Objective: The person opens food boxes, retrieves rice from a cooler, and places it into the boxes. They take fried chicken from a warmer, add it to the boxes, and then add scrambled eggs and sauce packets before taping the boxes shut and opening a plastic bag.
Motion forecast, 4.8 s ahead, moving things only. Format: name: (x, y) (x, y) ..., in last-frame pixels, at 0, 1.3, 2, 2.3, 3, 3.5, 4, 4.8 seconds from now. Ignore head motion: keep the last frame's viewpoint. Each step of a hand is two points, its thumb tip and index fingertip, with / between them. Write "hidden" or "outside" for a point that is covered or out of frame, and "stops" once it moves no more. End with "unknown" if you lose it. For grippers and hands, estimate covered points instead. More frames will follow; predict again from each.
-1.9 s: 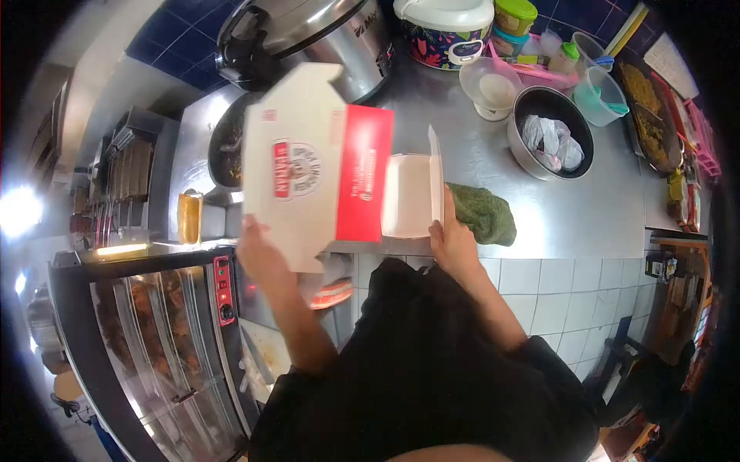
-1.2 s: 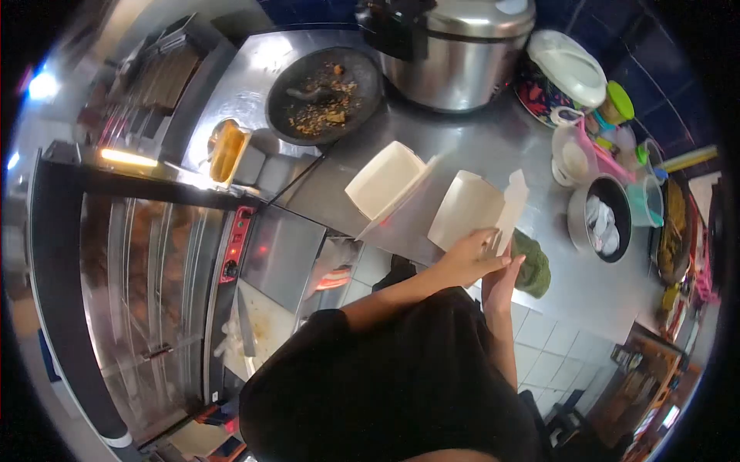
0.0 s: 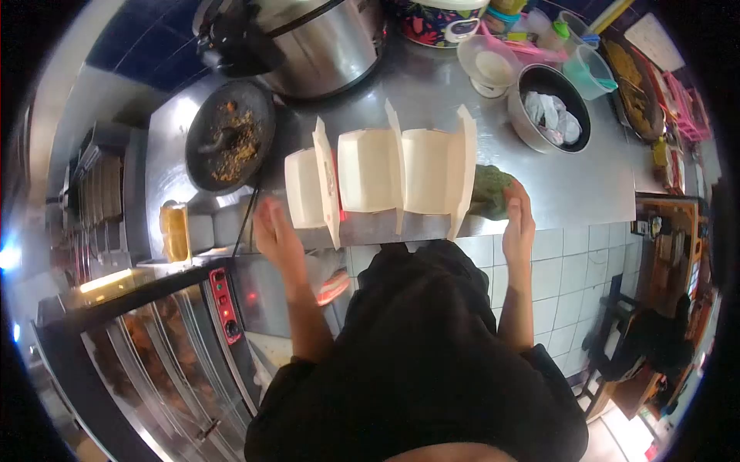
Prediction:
grey cooler with hinged lid: hidden (327, 336) (327, 336) (327, 336) (296, 345) (322, 337) (322, 322) (320, 349)
red cooler with hinged lid: hidden (339, 388) (339, 388) (339, 388) (339, 388) (339, 388) (333, 388) (325, 402)
left hand: (284, 204)/(274, 197) (435, 312)/(422, 297) (392, 387)/(384, 378) (369, 426)/(365, 418) (385, 382)/(389, 385) (358, 393)/(359, 394) (327, 406)/(325, 410) (334, 418)/(332, 423)
right hand: (502, 200)/(509, 178) (494, 264)/(494, 266) (435, 290)/(431, 286) (355, 375)/(351, 369) (284, 339)/(277, 325) (265, 335)/(255, 323) (273, 302)/(266, 290) (313, 399)/(310, 397)

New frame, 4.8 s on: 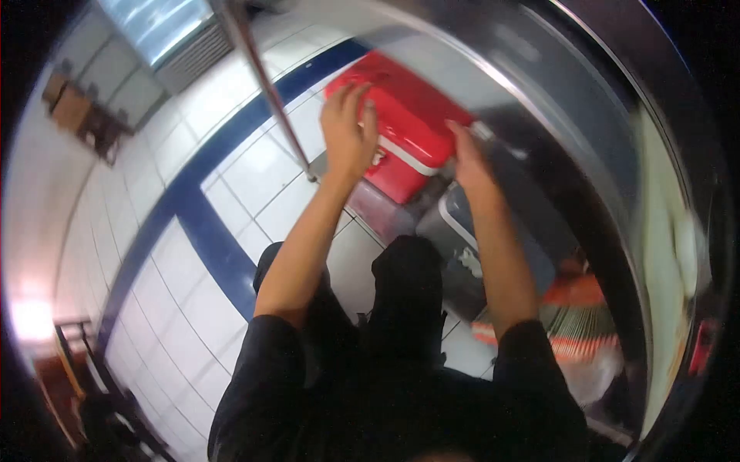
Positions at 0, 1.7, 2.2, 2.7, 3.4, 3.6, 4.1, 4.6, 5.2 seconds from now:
red cooler with hinged lid: (399, 121) (408, 126) (399, 110) (399, 110) (399, 110) (399, 110) (399, 97) (368, 166) (368, 166)
paper-wrapped rice ball: hidden hidden (318, 133) (281, 142) (269, 140) (270, 146) (264, 142) (234, 206) (592, 300)
paper-wrapped rice ball: hidden hidden hidden (308, 132) (290, 129) (287, 129) (282, 128) (261, 210) outside
paper-wrapped rice ball: hidden hidden hidden (453, 82) (326, 105) (293, 143) (292, 160) (243, 246) outside
left hand: (370, 105)/(366, 87) (361, 170)/(345, 140) (310, 136)/(328, 121) (252, 147)/(302, 125) (245, 146)/(285, 121) (251, 154)/(283, 131) (252, 149)/(279, 128) (217, 207)/(249, 202) unknown
right hand: (444, 119)/(439, 114) (430, 75)/(426, 53) (430, 59)/(422, 34) (449, 86)/(452, 62) (345, 129)/(315, 90) (311, 171)/(277, 129) (262, 49)/(277, 3) (345, 90)/(364, 87) unknown

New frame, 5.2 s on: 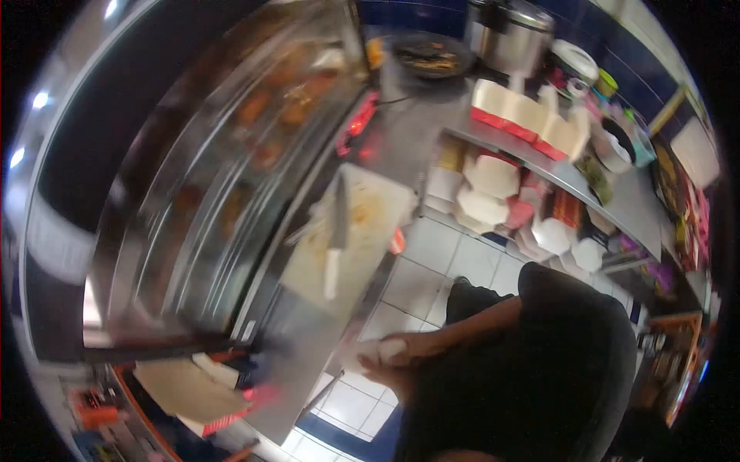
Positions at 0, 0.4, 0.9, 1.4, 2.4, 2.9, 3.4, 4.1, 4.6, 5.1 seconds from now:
red and white paper food box: (562, 135) (562, 135) (562, 135) (562, 135) (561, 123) (575, 124) (562, 122) stops
paper-wrapped rice ball: (361, 356) (432, 195) (434, 124) (501, 85) (501, 103) stops
paper-wrapped rice ball: (418, 310) (481, 173) (467, 106) (517, 88) (570, 88) (570, 88) hidden hidden hidden hidden
paper-wrapped rice ball: (393, 350) (531, 154) (533, 98) (528, 113) (528, 113) (528, 113) hidden hidden hidden hidden
white-handled kitchen knife: (338, 234) (338, 234) (338, 234) (338, 234) (338, 234) (338, 234) (338, 234) (338, 230) (324, 242) (324, 242)
left hand: (368, 353)/(371, 343) (437, 197)/(425, 193) (424, 119)/(436, 122) (502, 71)/(504, 89) (475, 94)/(463, 86) (487, 111)/(482, 114) (436, 179)/(424, 174) (340, 276)/(321, 274) (357, 243)/(346, 245) (360, 275)/(360, 274)
right hand: (391, 359)/(379, 350) (538, 150)/(526, 149) (528, 86)/(533, 96) (539, 94)/(525, 95) (558, 138)/(554, 142) (548, 150)/(544, 146) (520, 170)/(516, 164) (350, 215)/(355, 215) (372, 242)/(375, 238) (359, 261)/(350, 259)

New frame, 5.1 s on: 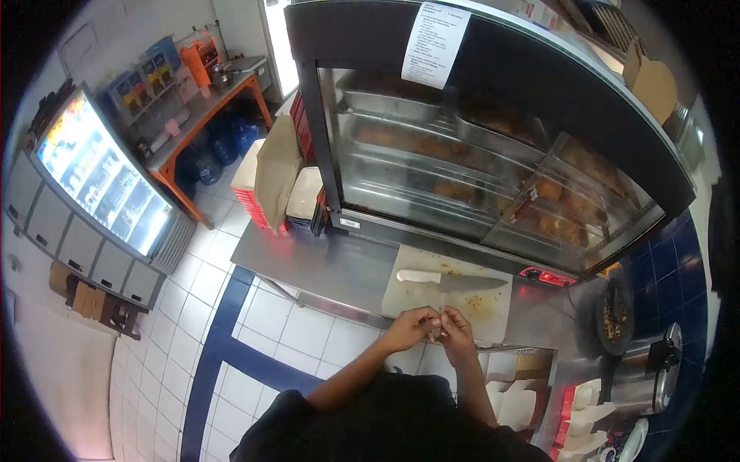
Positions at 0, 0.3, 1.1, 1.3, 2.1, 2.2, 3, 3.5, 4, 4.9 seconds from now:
white paper order receipt: (435, 45) (435, 45) (435, 45) (435, 45) (435, 45) (435, 45) (442, 81) (447, 78) (448, 50) (448, 50)
sliding glass warmer door: (572, 208) (572, 208) (572, 208) (572, 208) (572, 208) (572, 208) (572, 208) (572, 208) (572, 208) (520, 208)
left hand: (439, 321)/(438, 321) (440, 323)/(441, 326) (450, 349)/(449, 346) (451, 348)/(448, 345) (481, 309)/(483, 304) (458, 262)/(458, 255) (425, 77)/(424, 69) (429, 76)/(426, 71) (411, 76)/(403, 65) (412, 243)/(407, 239)
right hand: (447, 316)/(444, 307) (448, 322)/(452, 308) (467, 313)/(448, 308) (480, 312)/(459, 306) (536, 273)/(526, 264) (533, 273)/(525, 265) (511, 316)/(504, 306) (508, 316)/(499, 308) (509, 213)/(527, 199) (480, 226)/(488, 204)

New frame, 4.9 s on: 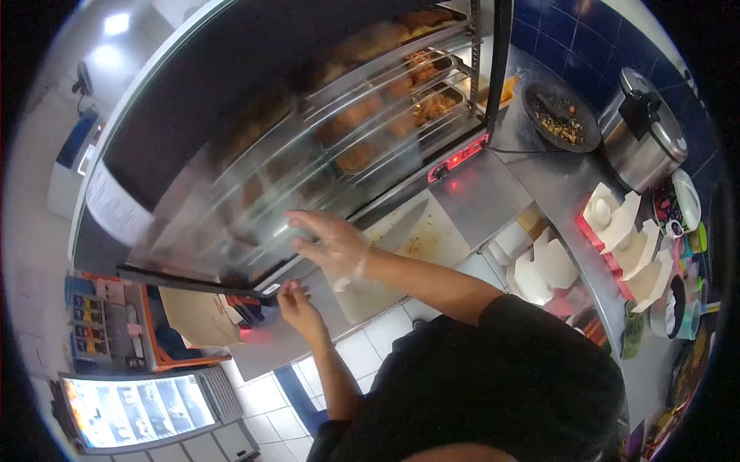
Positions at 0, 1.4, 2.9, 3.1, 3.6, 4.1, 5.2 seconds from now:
sliding glass warmer door: (330, 173) (264, 192) stops
metal tray of fried chicken: (382, 102) (379, 99) (419, 98) (412, 98) (407, 101) (417, 111) (399, 94)
fried chicken piece: hidden hidden hidden hidden (446, 78) (657, 200) hidden
left hand: (294, 284)/(293, 280) (377, 225)/(374, 222) (416, 116)/(425, 128) (415, 117)/(425, 129) (412, 127)/(416, 136) (409, 124)/(413, 134) (404, 123)/(413, 131)
right hand: (296, 246)/(289, 215) (426, 75)/(425, 52) (597, 218)/(599, 215) (559, 151)/(565, 146) (435, 92)/(456, 78) (653, 197)/(658, 204) (430, 120)/(403, 107)

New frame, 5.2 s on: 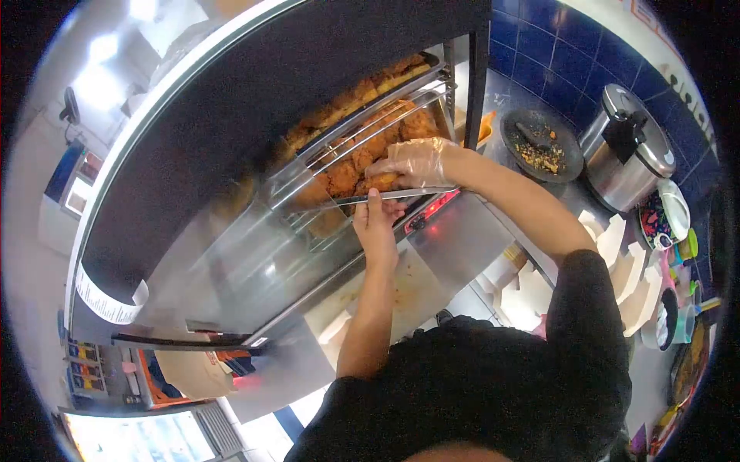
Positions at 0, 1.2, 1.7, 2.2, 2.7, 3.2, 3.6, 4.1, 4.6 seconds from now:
metal tray of fried chicken: (368, 159) (380, 148) (373, 139) (372, 153) (352, 148) hidden hidden hidden hidden
fried chicken piece: (382, 180) (624, 227) (623, 303) hidden hidden hidden hidden hidden hidden
white-handled kitchen knife: (340, 322) (340, 322) (340, 322) (340, 322) (340, 322) (340, 322) (340, 322) (356, 300) (357, 322)
left hand: (374, 192)/(384, 198) (380, 160)/(392, 158) (374, 152)/(377, 153) (374, 143)/(385, 144) (413, 299)/(411, 299) (370, 341)/(373, 348) (373, 346)/(374, 340) (341, 327)/(330, 315) (341, 342)/(332, 331)
right hand: (400, 184)/(372, 172) (626, 244)/(630, 232) (619, 307)/(630, 298) (619, 278)/(610, 275) (443, 290)/(416, 304) (397, 341)/(392, 348) (421, 340)/(414, 339) (419, 295)/(417, 296) (374, 283)/(374, 273)

